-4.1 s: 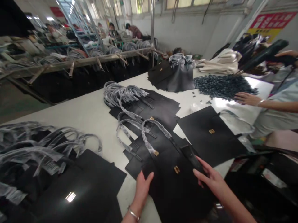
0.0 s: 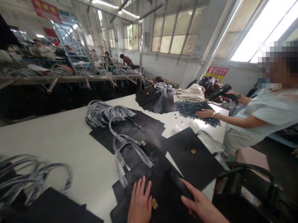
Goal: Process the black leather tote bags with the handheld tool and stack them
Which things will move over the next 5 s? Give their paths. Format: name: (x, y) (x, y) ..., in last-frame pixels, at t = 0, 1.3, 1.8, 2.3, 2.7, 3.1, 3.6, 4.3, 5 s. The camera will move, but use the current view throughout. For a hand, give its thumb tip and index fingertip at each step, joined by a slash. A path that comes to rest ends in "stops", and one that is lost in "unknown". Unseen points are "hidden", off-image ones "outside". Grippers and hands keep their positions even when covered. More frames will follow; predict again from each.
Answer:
black handheld tool: (179, 186) (181, 175) (175, 171) (165, 168) (150, 212) (145, 210) outside (119, 209) outside
left hand: (146, 196)/(151, 181) (149, 195)/(155, 186) unknown
right hand: (182, 195)/(180, 179) (173, 170)/(170, 169) (173, 173)/(169, 170) (169, 178)/(165, 165) (146, 220)/(142, 202) (141, 218)/(140, 201) outside/(124, 218) (115, 217)/(118, 196) outside

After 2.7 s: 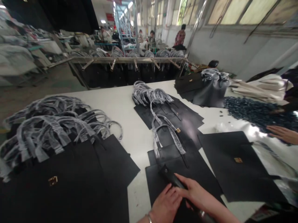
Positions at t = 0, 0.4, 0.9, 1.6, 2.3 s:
black handheld tool: (179, 185) (175, 181) (162, 185) (155, 169) (149, 182)
left hand: (181, 210)/(184, 200) (180, 207)/(183, 198) (179, 209)/(181, 206) (179, 203)/(183, 199) (143, 188)/(135, 178)
right hand: (177, 188)/(172, 174) (173, 184)/(170, 173) (164, 190)/(157, 176) (152, 172)/(153, 160) (151, 189)/(145, 175)

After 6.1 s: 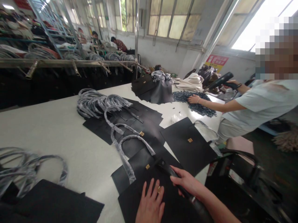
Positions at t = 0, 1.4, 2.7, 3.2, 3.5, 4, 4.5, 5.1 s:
black handheld tool: (176, 178) (176, 174) hidden hidden hidden (167, 165) (165, 167) (173, 162)
black leather tote bag with gold clasp: (169, 204) (169, 204) (150, 190) (140, 205) outside stops
left hand: (160, 201)/(165, 187) (162, 205)/(165, 193) (142, 201)/(131, 183) (111, 209)/(109, 189) unknown

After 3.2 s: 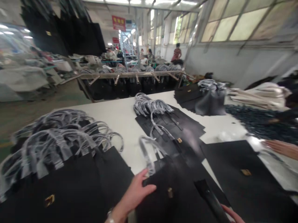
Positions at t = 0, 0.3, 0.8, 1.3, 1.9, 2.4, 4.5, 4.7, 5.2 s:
black handheld tool: hidden hidden (210, 184) (206, 184) (218, 185) (212, 175) (165, 181) (203, 197) outside
black leather tote bag with gold clasp: (175, 203) (96, 191) stops
black leather tote bag with gold clasp: (191, 170) (191, 170) (191, 170) (191, 170) (191, 170) (191, 170) (191, 170) (191, 170) (194, 213)

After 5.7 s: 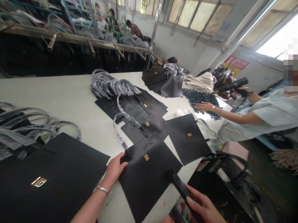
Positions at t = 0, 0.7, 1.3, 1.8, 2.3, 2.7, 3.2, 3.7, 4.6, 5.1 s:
black handheld tool: (184, 192) (135, 177) (172, 160) (172, 164) (162, 167) (173, 163) (172, 162) (173, 157) (172, 163) (153, 163)
black leather tote bag with gold clasp: (150, 176) (157, 175) (118, 176) (145, 180) (142, 182) stops
left hand: (126, 162)/(126, 155) (131, 169)/(131, 163) (123, 155)/(123, 141) (138, 173)/(141, 160) (142, 174)/(144, 163) (141, 175)/(143, 162) (142, 174)/(143, 162) (142, 173)/(143, 162) (142, 173)/(143, 162) (142, 183)/(145, 172)
right hand: (187, 197)/(181, 184) (138, 185)/(136, 171) (176, 164)/(173, 154) (174, 166)/(171, 158) (160, 165)/(159, 160) (172, 157)/(171, 154) (169, 156)/(168, 153) (170, 151)/(170, 148) (169, 157)/(170, 154) (152, 165)/(153, 156)

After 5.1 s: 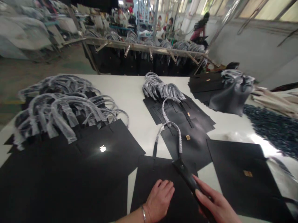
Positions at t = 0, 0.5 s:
black handheld tool: (192, 185) (160, 180)
left hand: (171, 198)/(175, 187) (170, 204)/(173, 198)
right hand: (193, 188)/(190, 176) (160, 180)/(157, 169)

